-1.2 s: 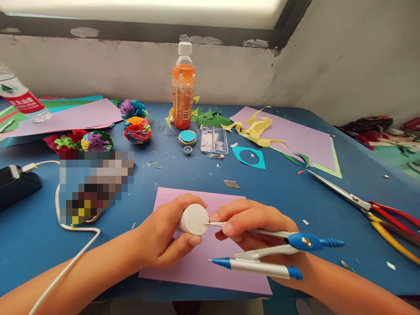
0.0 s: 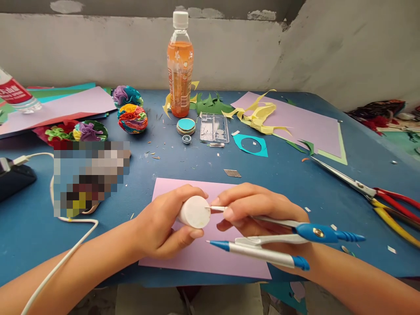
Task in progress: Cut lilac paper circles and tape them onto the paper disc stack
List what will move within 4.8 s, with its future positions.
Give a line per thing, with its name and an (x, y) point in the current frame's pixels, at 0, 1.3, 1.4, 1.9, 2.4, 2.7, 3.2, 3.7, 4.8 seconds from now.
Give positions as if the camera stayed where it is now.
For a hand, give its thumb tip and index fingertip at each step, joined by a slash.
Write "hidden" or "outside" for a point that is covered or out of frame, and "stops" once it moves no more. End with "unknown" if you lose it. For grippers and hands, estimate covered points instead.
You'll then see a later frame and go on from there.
blue and silver drawing compass: (279, 240) (289, 246) (290, 266) (285, 263) (285, 270) (285, 270) (285, 274) (282, 271) (283, 261)
left hand: (200, 235)/(211, 198) (208, 230)/(209, 197) (209, 232)/(209, 199) (209, 229)/(214, 201) (210, 231)/(213, 203) (209, 228)/(213, 203) (208, 229)/(211, 200) (209, 230)/(212, 199) (204, 231)/(209, 198)
right hand: (231, 217)/(223, 224) (228, 221)/(224, 228) (228, 226)/(221, 233) (228, 224)/(221, 230) (229, 231)/(219, 231) (227, 227)/(218, 231) (227, 229)/(218, 232) (229, 234)/(219, 235) (229, 229)/(220, 232)

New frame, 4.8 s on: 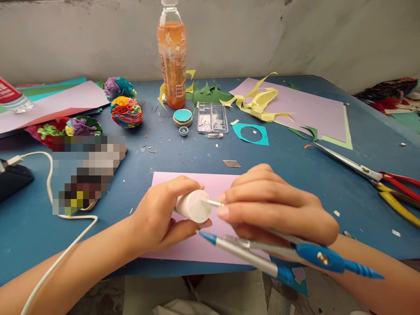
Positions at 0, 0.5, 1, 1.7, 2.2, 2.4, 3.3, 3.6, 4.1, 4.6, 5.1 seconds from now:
white glue stick with green label: (194, 206) (193, 204) (193, 208) (192, 209) (190, 206) (191, 206) (189, 206) (189, 207) (189, 207) (188, 207) (185, 201)
blue and silver drawing compass: (283, 249) (280, 243) (287, 262) (290, 270) (288, 252) (287, 251) (291, 260) (293, 274) (296, 276) (300, 278) (312, 212)
left hand: (203, 222)/(205, 189) (201, 221)/(204, 187) (204, 224)/(208, 188) (205, 228)/(206, 190) (206, 225)/(205, 186) (206, 226)/(205, 187) (206, 227)/(204, 187) (206, 227)/(204, 187) (206, 227)/(205, 187) (202, 223)/(201, 186) (199, 215)/(197, 181)
right hand: (227, 219)/(217, 222) (227, 218)/(217, 221) (234, 227)/(222, 231) (233, 231)/(221, 234) (238, 226)/(226, 228) (231, 223)/(218, 227) (235, 225)/(224, 230) (229, 228)/(221, 229) (232, 229)/(225, 232) (234, 227)/(225, 235) (250, 172)/(246, 175)

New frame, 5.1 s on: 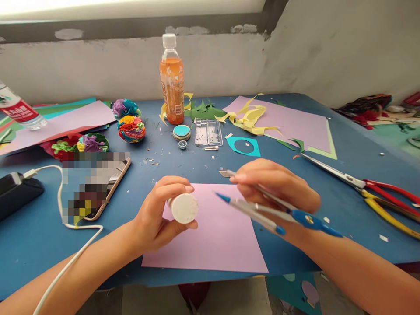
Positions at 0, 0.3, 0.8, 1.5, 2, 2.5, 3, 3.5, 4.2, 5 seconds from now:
white glue stick with green label: (183, 207) (182, 179) (175, 170) (184, 188) (192, 197) (193, 199) (192, 198) (189, 195) stops
blue and silver drawing compass: (279, 212) (230, 172) (223, 164) (252, 172) (249, 239) (240, 234) (239, 239) (240, 226) (241, 240) (242, 225)
left hand: (195, 220)/(193, 189) (190, 191)/(186, 170) (174, 166)/(169, 153) (195, 199)/(191, 185) (200, 209)/(200, 192) (201, 211)/(201, 194) (198, 208)/(200, 192) (198, 208)/(199, 188) (197, 208)/(200, 189) (196, 206)/(198, 186)
right hand: (236, 181)/(231, 184) (223, 167)/(213, 158) (229, 154)/(217, 151) (230, 160)/(219, 157) (218, 212)/(216, 222) (218, 208)/(212, 218) (217, 218)/(212, 225) (221, 204)/(215, 210) (214, 215)/(215, 225) (220, 201)/(218, 207)

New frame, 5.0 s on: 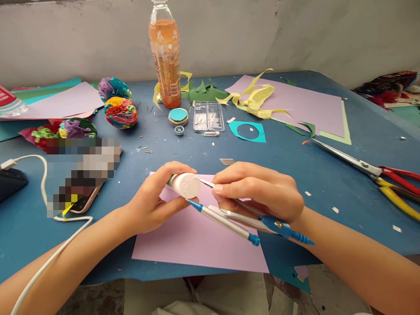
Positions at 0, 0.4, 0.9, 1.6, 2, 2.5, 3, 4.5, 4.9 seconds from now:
white glue stick with green label: (184, 185) (185, 185) (185, 185) (184, 183) (184, 183) (183, 183) (184, 180) (169, 161) (177, 181)
blue and silver drawing compass: (248, 220) (252, 248) (244, 243) (251, 247) (246, 241) (258, 238) (256, 223) (235, 139) (234, 138)
left hand: (193, 197)/(195, 175) (194, 198)/(197, 175) (194, 198)/(197, 175) (194, 197)/(194, 175) (194, 197)/(195, 175) (194, 196)/(194, 174) (195, 194)/(193, 173) (173, 171)/(158, 133) (177, 182)/(172, 156)
right hand: (220, 192)/(218, 199) (218, 209)/(217, 228) (218, 208)/(213, 221) (218, 206)/(218, 225) (216, 204)/(214, 220) (222, 202)/(223, 217) (221, 191)/(220, 207) (238, 130)/(234, 129) (238, 132)/(233, 130)

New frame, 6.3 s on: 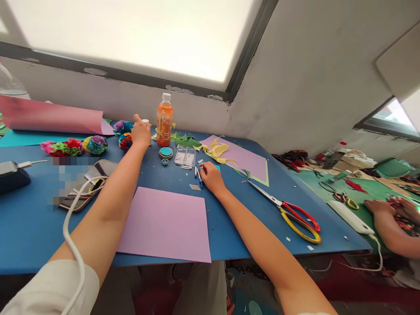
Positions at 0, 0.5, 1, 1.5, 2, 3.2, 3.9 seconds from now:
lilac paper sheet: (167, 220) (167, 220) (167, 220) (167, 225) (169, 220) (164, 221) (170, 182)
left hand: (149, 126)/(139, 117) (152, 125)/(146, 121) (160, 113)/(157, 118) (170, 193)/(175, 177) (173, 215)/(172, 186) (162, 198)/(166, 191) (154, 175)/(159, 172)

